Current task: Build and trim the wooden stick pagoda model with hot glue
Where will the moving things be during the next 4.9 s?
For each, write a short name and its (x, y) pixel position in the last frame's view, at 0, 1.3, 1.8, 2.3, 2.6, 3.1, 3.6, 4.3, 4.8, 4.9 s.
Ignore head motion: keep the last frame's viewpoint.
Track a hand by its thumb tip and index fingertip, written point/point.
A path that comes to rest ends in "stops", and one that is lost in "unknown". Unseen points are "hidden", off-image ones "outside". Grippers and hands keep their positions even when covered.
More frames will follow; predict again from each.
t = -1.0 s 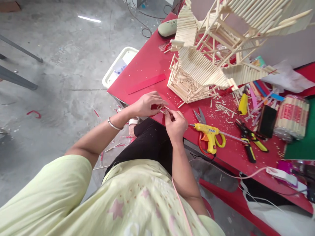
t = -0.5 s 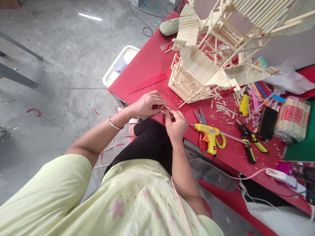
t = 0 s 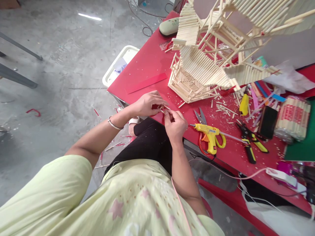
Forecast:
left hand: (162, 110)/(168, 109) (162, 110)/(166, 109) (162, 110)/(167, 109) (159, 110)/(165, 108) (159, 110)/(161, 110) (159, 110)/(161, 110) (159, 109)/(162, 109) stops

